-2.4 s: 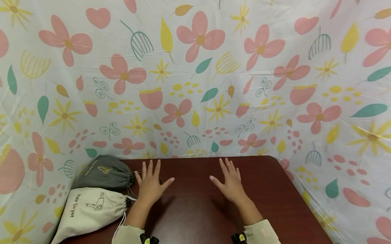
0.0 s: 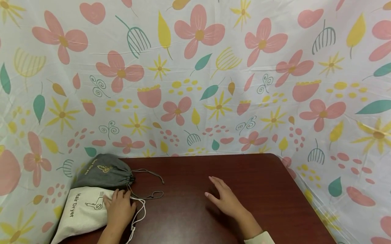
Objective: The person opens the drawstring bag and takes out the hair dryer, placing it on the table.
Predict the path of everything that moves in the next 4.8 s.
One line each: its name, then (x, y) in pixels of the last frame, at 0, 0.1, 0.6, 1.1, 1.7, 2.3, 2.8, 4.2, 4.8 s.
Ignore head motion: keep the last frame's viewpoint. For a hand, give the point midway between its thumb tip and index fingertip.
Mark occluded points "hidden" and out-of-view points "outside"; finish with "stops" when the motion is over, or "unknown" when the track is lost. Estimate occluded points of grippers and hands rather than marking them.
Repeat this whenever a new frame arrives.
cream drawstring bag: (89, 209) (89, 209) (88, 210) (88, 209) (88, 210) (90, 211) (95, 211) (116, 213) (122, 213)
left hand: (139, 198) (138, 199) (136, 200) (136, 202) (137, 203) (141, 203) (145, 205) (161, 209) (169, 212)
right hand: (213, 185) (213, 186) (210, 188) (206, 191) (202, 192) (197, 194) (193, 196) (173, 207) (169, 213)

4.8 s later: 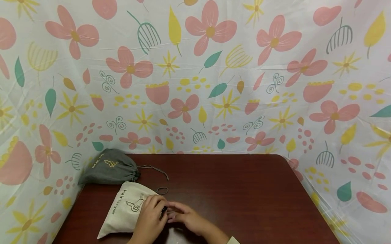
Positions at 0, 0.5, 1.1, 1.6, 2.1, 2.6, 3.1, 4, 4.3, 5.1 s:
cream drawstring bag: (129, 209) (129, 209) (140, 209) (142, 209) (143, 209) (144, 209) (150, 205) (164, 200) (170, 199) (179, 198)
left hand: (174, 210) (172, 204) (136, 194) (126, 195) (128, 196) (130, 194) (137, 189) (158, 178) (167, 175) (181, 171)
right hand: (174, 211) (176, 208) (176, 210) (175, 212) (174, 214) (175, 215) (179, 216) (190, 218) (192, 220) (195, 222)

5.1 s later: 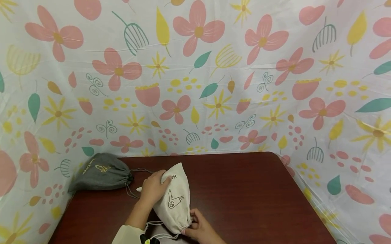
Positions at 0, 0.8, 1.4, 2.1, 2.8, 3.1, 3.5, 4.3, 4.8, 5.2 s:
cream drawstring bag: (173, 200) (181, 198) (184, 198) (185, 193) (184, 187) (185, 184) (186, 179) (184, 174) stops
left hand: (175, 173) (188, 173) (194, 176) (189, 182) (183, 199) (187, 205) (186, 203) (186, 199) stops
right hand: (190, 224) (192, 224) (192, 225) (192, 217) (194, 211) (195, 207) (194, 200) stops

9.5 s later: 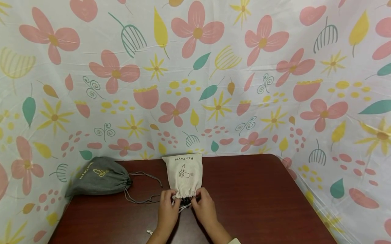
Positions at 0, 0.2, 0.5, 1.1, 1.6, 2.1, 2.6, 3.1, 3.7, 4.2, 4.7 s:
left hand: (184, 196) (183, 197) (184, 198) (183, 197) (182, 196) (180, 195) (179, 195) (178, 196) (175, 198) (172, 197) (171, 198)
right hand: (201, 197) (201, 197) (199, 196) (201, 196) (202, 196) (205, 196) (206, 196) (208, 195) (211, 194) stops

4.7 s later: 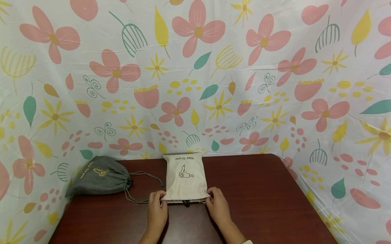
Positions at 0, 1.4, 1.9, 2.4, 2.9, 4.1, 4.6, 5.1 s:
black hair dryer: (186, 203) (186, 203) (186, 203) (186, 203) (180, 196) (179, 193) stops
left hand: (171, 197) (181, 205) (186, 202) (185, 198) (185, 195) stops
right hand: (214, 195) (211, 195) (210, 195) (209, 197) (207, 198) (204, 199) (203, 194) (205, 189)

